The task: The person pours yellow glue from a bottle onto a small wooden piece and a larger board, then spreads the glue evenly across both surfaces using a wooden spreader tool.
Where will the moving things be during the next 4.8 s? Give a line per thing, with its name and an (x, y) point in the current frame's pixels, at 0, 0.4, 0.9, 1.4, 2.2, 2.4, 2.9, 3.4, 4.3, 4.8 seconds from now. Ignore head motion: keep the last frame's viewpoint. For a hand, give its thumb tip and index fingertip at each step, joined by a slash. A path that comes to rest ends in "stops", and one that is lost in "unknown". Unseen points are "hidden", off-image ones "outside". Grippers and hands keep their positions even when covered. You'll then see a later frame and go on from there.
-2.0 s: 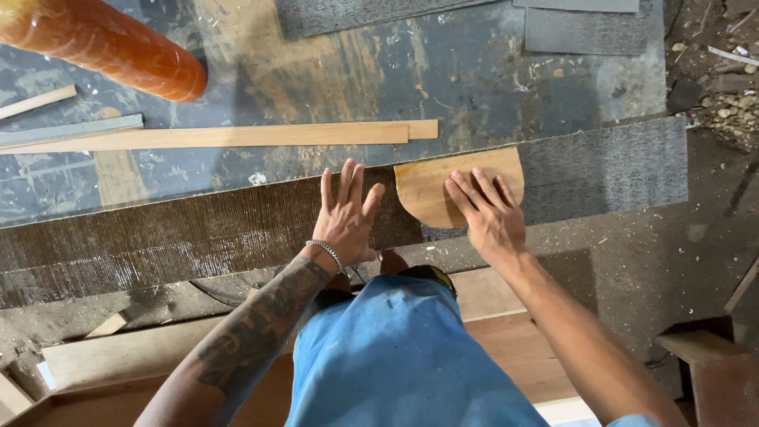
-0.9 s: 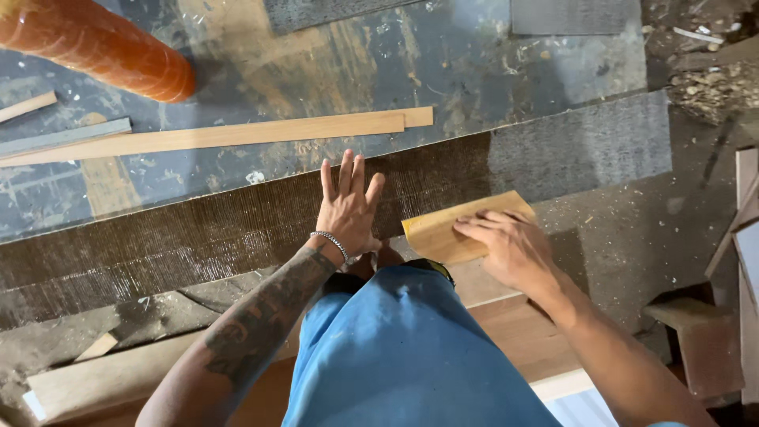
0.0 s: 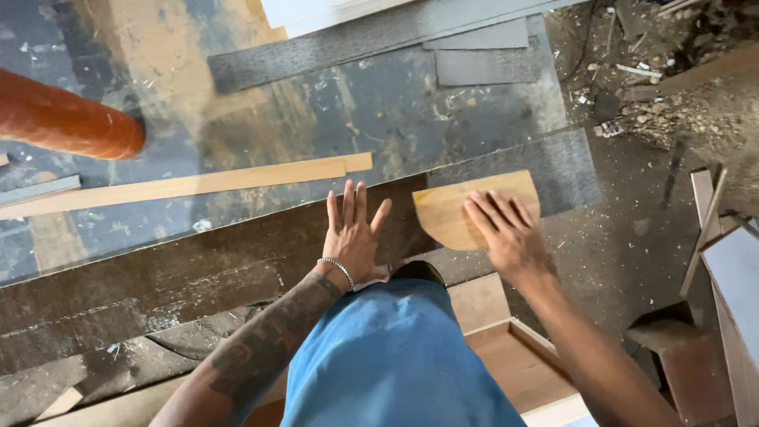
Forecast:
wooden notched glue spreader: (476, 210) (467, 193) (469, 202) (460, 191) (538, 257) (576, 257) (542, 268) (555, 209) (591, 194) (585, 196)
plastic bottle of yellow-orange glue: (50, 116) (50, 116) (50, 116) (50, 116) (50, 116) (50, 116) (26, 109) (304, 228) (371, 302) (364, 281)
left hand: (383, 282)/(387, 203) (386, 275)/(391, 203) (388, 275)/(389, 201) (387, 272)/(389, 201) (320, 225)/(248, 193) (92, 160)/outside (96, 117)/(7, 112) (335, 294)/(270, 197) (404, 345)/(435, 259) (387, 323)/(417, 238)
right hand: (497, 227)/(466, 204) (488, 212)/(458, 188) (491, 217)/(457, 197) (488, 206)/(448, 188) (550, 281)/(544, 254) (576, 294)/(577, 256) (543, 295)/(530, 263) (584, 233)/(569, 194) (631, 212)/(606, 171) (625, 213)/(597, 165)

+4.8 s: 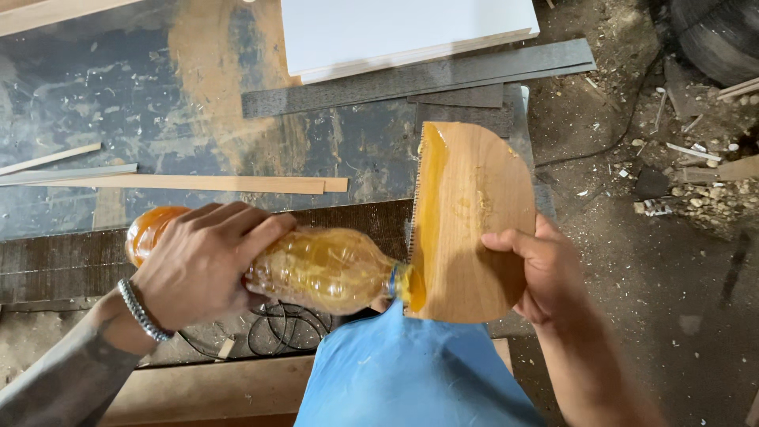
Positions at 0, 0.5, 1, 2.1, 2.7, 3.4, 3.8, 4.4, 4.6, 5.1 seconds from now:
wooden notched glue spreader: (470, 222) (457, 255) (447, 286) (556, 262) (447, 242) (430, 229) (431, 221) (440, 257) (437, 275) (502, 247)
plastic bottle of yellow-orange glue: (275, 261) (270, 204) (295, 180) (296, 98) stops
left hand: (268, 289)/(291, 218) (274, 241)/(267, 166) (292, 222)/(274, 148) (336, 120)/(278, 93) (366, 279)/(352, 215) (347, 278)/(349, 221) (347, 279)/(349, 234) (346, 278)/(346, 231) (346, 278)/(347, 232) (381, 284)/(395, 241)
right hand: (490, 238)/(493, 199) (475, 269)/(476, 234) (474, 286)/(461, 245) (556, 293)/(558, 284) (470, 255)/(443, 235) (446, 249)/(426, 223) (454, 241)/(425, 217) (464, 276)/(435, 258) (465, 296)/(436, 278) (522, 267)/(495, 240)

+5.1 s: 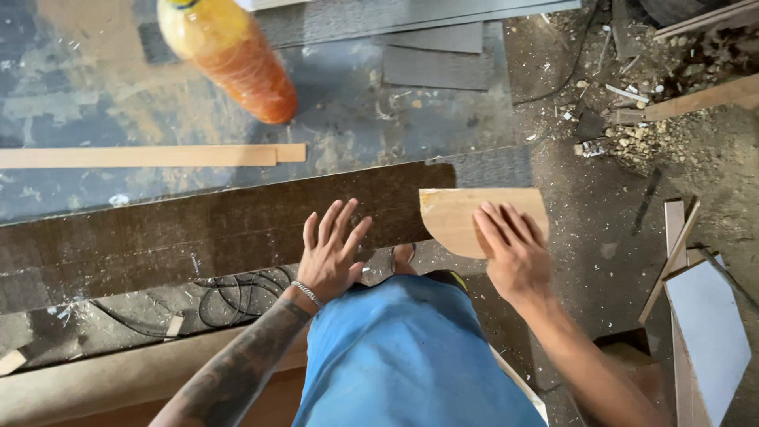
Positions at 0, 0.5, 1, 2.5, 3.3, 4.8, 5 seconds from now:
wooden notched glue spreader: (482, 219) (462, 184) (460, 188) (476, 263) (490, 183) (504, 195) (511, 213)
left hand: (354, 266)/(368, 220) (383, 257)/(393, 200) (390, 252)/(396, 194) (390, 253)/(397, 190) (403, 249)/(402, 202) stops
right hand: (502, 239)/(476, 214) (483, 207)/(457, 179) (481, 210)/(454, 185) (510, 276)/(480, 266) (510, 206)/(488, 179) (531, 215)/(499, 187) (543, 233)/(506, 212)

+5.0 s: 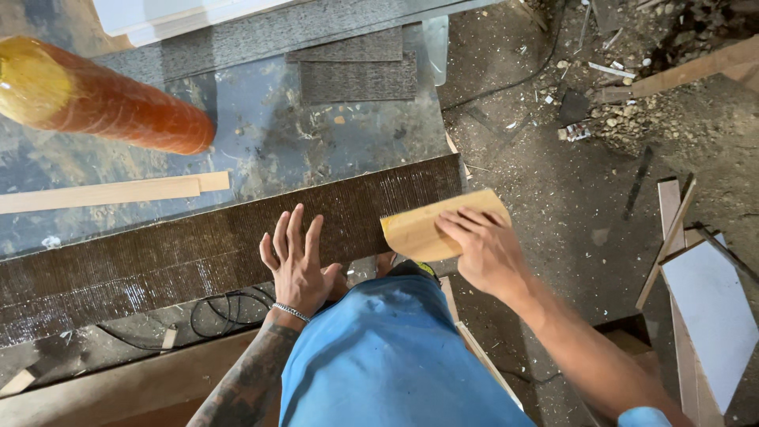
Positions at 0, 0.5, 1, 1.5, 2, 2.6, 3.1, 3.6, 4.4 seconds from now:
wooden notched glue spreader: (444, 224) (452, 254) (463, 264) (379, 213) (434, 207) (472, 167) (464, 168) (502, 69) outside
plastic bottle of yellow-orange glue: (97, 98) (97, 98) (97, 98) (97, 98) (97, 98) (97, 98) (97, 98) (97, 98) (128, 82)
left hand: (337, 271)/(320, 218) (336, 270)/(323, 219) (334, 273)/(315, 220) (341, 288)/(320, 261) (395, 283)/(350, 297) (440, 261)/(398, 273) (434, 254)/(396, 267) (378, 320)/(357, 326) (168, 136)/(41, 103)
right hand: (476, 244)/(439, 222) (464, 270)/(449, 251) (495, 284)/(457, 262) (416, 202)/(379, 215) (458, 188)/(436, 209) (499, 137)/(477, 166) (491, 142)/(466, 171) (541, 92)/(489, 35) outside

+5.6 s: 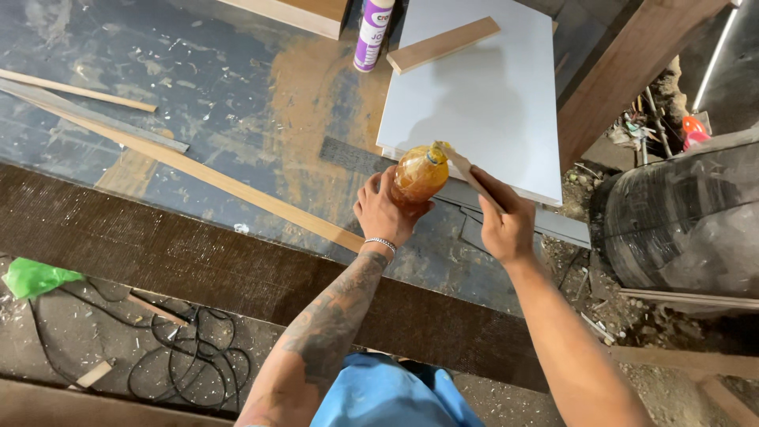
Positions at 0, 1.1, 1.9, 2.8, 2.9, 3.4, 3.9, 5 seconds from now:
wooden notched glue spreader: (472, 177) (477, 149) (477, 162) (473, 158) (460, 161) (538, 175) (444, 150) (424, 154)
plastic bottle of yellow-orange glue: (419, 176) (418, 176) (419, 176) (418, 177) (419, 176) (420, 177) (410, 191) (411, 196)
left hand: (433, 207)/(398, 167) (430, 207)/(395, 169) (429, 208)/(396, 169) (430, 208)/(396, 170) (429, 208)/(396, 170) (431, 205)/(397, 171) (432, 210)/(396, 172) (311, 426)/outside
right hand: (483, 187)/(471, 169) (495, 177)/(481, 174) (487, 190)/(478, 185) (483, 182)/(475, 167) (477, 184)/(468, 172) (529, 213)/(523, 209) (467, 175)/(429, 147) (431, 319)/(425, 306)

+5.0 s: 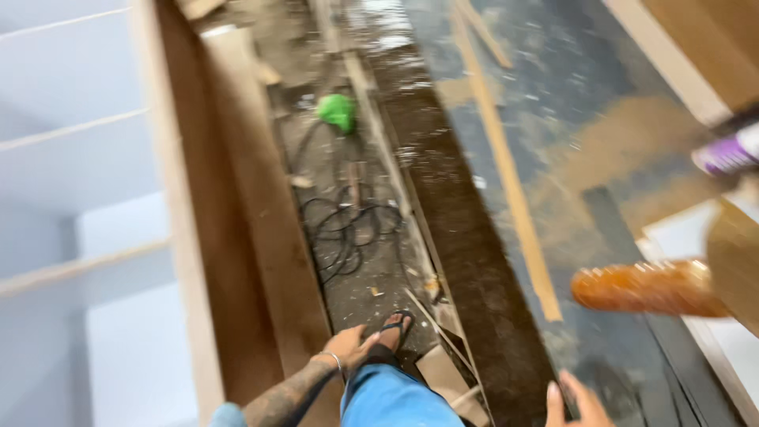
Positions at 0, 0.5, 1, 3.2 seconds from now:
left hand: (381, 335)/(367, 337) (457, 421)/(448, 412) (440, 411)/outside unknown

